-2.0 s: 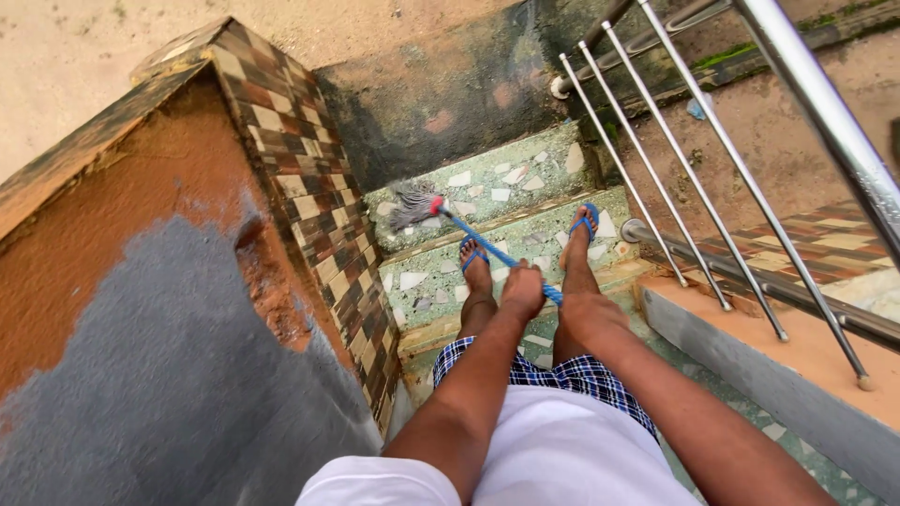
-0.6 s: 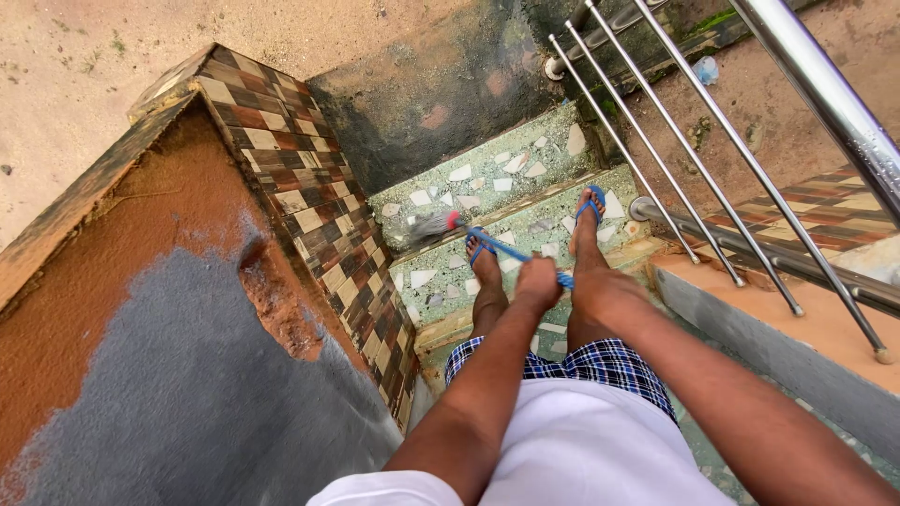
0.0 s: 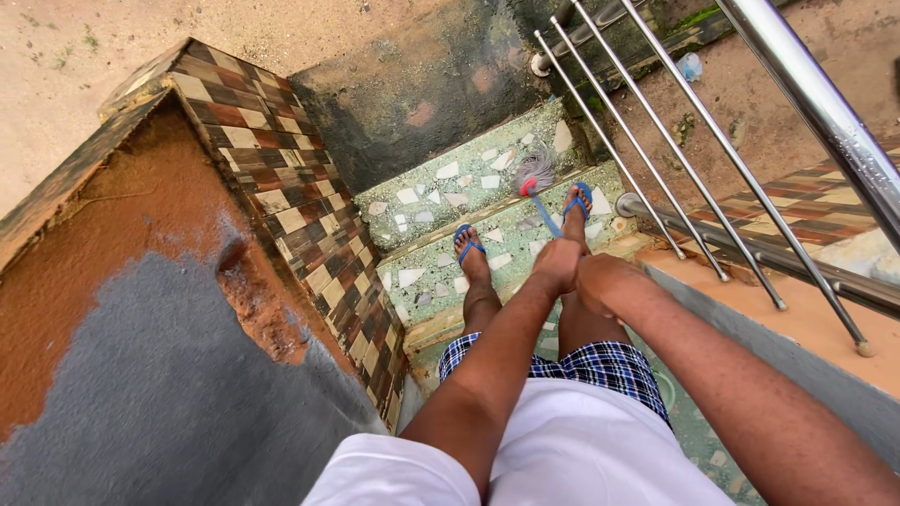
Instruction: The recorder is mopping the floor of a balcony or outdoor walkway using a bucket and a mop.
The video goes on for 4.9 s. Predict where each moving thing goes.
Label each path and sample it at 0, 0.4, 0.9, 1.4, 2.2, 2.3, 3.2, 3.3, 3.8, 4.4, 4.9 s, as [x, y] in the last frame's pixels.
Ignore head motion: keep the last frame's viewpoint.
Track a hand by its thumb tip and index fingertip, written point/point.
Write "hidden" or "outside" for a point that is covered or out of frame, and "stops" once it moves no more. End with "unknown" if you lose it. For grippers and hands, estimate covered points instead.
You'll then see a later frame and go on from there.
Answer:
string mop with blue dotted handle: [548, 221] [500, 243] [571, 207] [481, 240] [590, 187] [606, 189] [413, 275] [410, 274] [382, 248] [423, 179] [465, 224]
left hand: [585, 266]/[585, 259] [549, 280]/[541, 269] [616, 251]/[612, 244] [516, 278]/[518, 273] [631, 232]/[631, 221] [650, 231]/[648, 222] [466, 297]/[458, 293] [460, 293]/[453, 290] [432, 295]/[431, 283] [453, 243]/[456, 221] [487, 257]/[477, 249]
right hand: [608, 306]/[602, 293] [572, 301]/[570, 298] [625, 279]/[624, 269] [551, 305]/[554, 301] [644, 248]/[649, 238] [645, 252]/[650, 236] [481, 312]/[496, 316] [479, 305]/[492, 307] [453, 330]/[466, 321] [498, 348]/[500, 354] [522, 360]/[518, 370]

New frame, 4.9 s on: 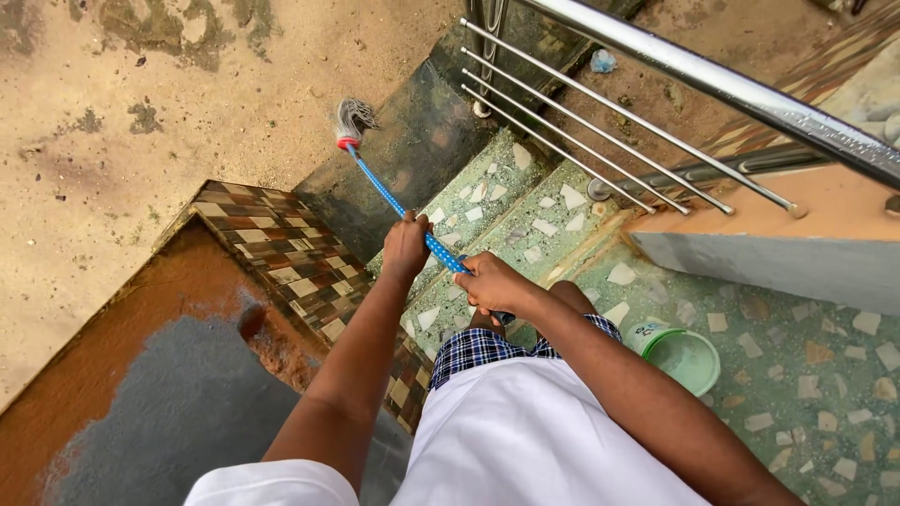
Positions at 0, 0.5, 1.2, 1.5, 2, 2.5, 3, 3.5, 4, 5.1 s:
string mop with blue dotted handle: [388, 197] [446, 262] [579, 387] [620, 416] [740, 486] outside outside outside outside outside
left hand: [430, 227]/[423, 225] [485, 270]/[475, 273] [597, 362]/[591, 357] [626, 401]/[625, 393] [697, 443]/[700, 436] outside outside outside outside/[848, 493] [741, 491]/[718, 470]
right hand: [455, 277]/[458, 288] [539, 333]/[551, 344] outside outside outside outside outside outside outside outside

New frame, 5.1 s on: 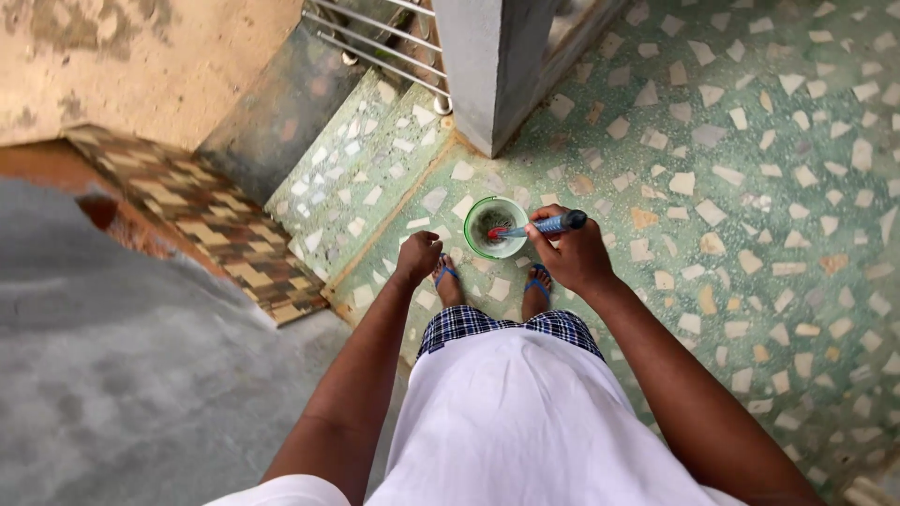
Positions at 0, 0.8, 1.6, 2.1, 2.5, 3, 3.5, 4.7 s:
string mop with blue dotted handle: [517, 232] [549, 225] [522, 206] [546, 210] [537, 211] [535, 202] [561, 222] [565, 231]
left hand: [439, 243]/[434, 239] [450, 290]/[449, 286] [500, 249]/[496, 236] [541, 217]/[540, 213] [529, 223]/[530, 213] [485, 228]/[488, 239] [509, 232]/[510, 239] [506, 233]/[505, 234]
right hand: [528, 230]/[534, 219] [562, 209]/[568, 202] [529, 200]/[534, 200] [548, 199]/[551, 196] [550, 198]/[547, 200] [553, 183]/[545, 196] [588, 185]/[575, 204] [588, 196]/[578, 213]

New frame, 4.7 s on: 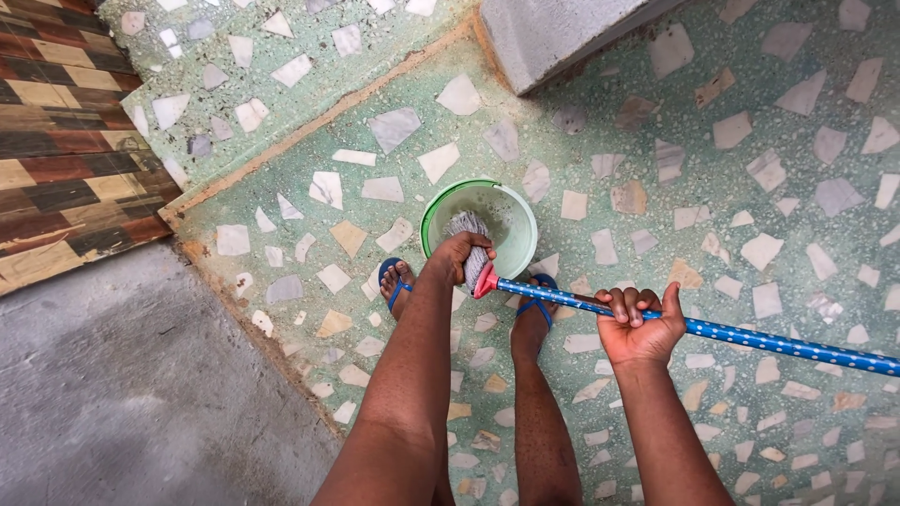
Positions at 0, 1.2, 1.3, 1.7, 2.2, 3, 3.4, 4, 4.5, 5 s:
string mop with blue dotted handle: [598, 308] [613, 329] [612, 328] [613, 329] [622, 340] [652, 352] [610, 390] outside [402, 237] hidden
left hand: [490, 243]/[489, 244] [482, 235]/[476, 239] [481, 229]/[473, 238] [473, 228]/[465, 238] [469, 229]/[459, 232] [471, 234]/[476, 242] [488, 353]/[492, 300] outside [208, 226]/[238, 204] outside
right hand: [684, 282]/[650, 313] [698, 296]/[672, 334] [697, 295]/[670, 334] [703, 295]/[672, 336] [714, 309]/[679, 350] [728, 325]/[679, 335] [675, 386]/[620, 370] outside unknown

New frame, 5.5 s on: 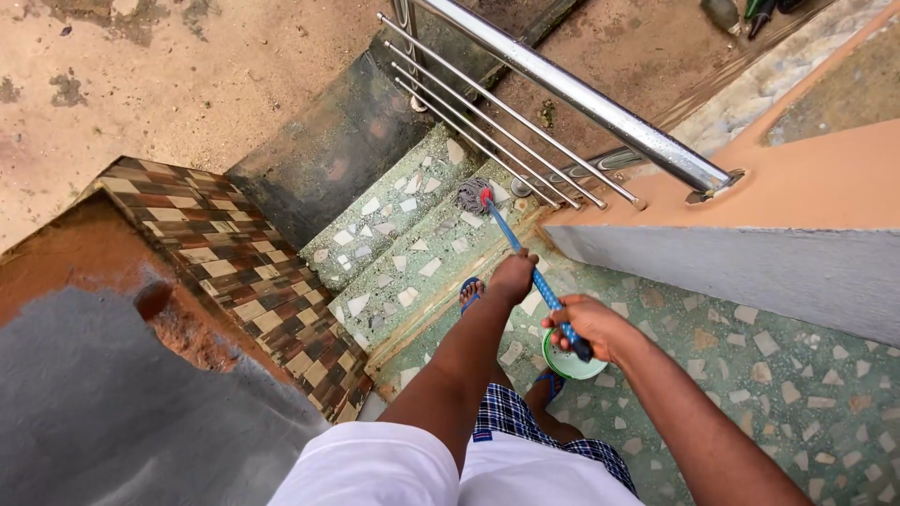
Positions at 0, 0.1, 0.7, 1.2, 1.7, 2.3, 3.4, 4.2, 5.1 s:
string mop with blue dotted handle: [513, 242] [515, 243] [537, 247] [541, 243] [500, 270] [517, 243] [448, 303] [474, 285] [419, 314]
left hand: [525, 273]/[534, 263] [530, 282]/[535, 274] [553, 292]/[556, 279] [553, 278]/[553, 269] [523, 316]/[521, 304] [539, 281]/[537, 273] [489, 322]/[485, 318] [513, 314]/[514, 303] [465, 334]/[465, 328]
right hand: [551, 316]/[545, 311] [556, 334]/[551, 332] [589, 330]/[592, 322] [583, 315]/[587, 303] [554, 345]/[553, 340] [565, 316]/[567, 305] [504, 355]/[508, 356] [542, 351]/[543, 339] [479, 386]/[482, 366]

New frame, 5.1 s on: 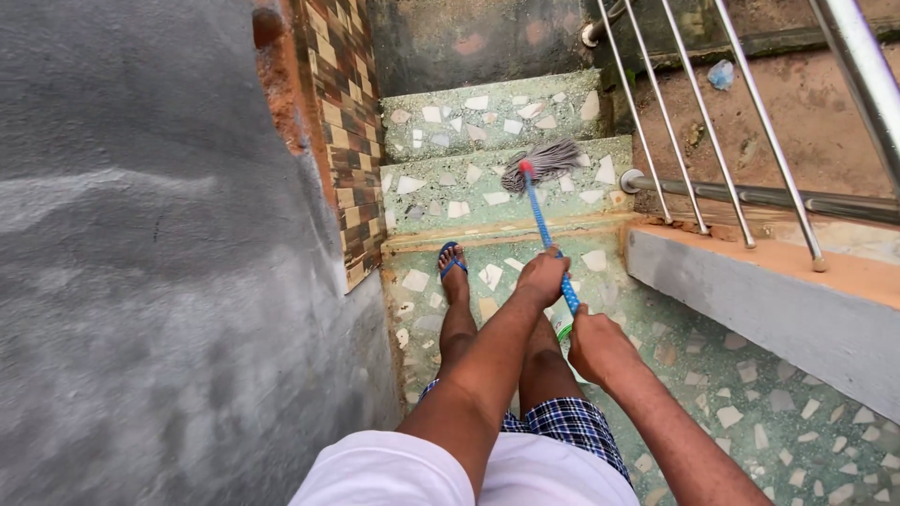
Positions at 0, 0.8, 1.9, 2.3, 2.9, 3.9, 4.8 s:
string mop with blue dotted handle: [543, 229] [442, 265] [414, 237] [452, 252] [412, 263] [434, 254] [500, 243]
left hand: [563, 277]/[562, 272] [485, 296]/[479, 298] [455, 277]/[455, 275] [501, 286]/[498, 282] [459, 295]/[456, 297] [479, 282]/[473, 283] [532, 290]/[530, 281]
right hand: [581, 331]/[586, 316] [496, 349]/[502, 342] [469, 321]/[475, 307] [507, 330]/[515, 325] [467, 349]/[473, 344] [484, 333]/[497, 316] [537, 333]/[548, 322]

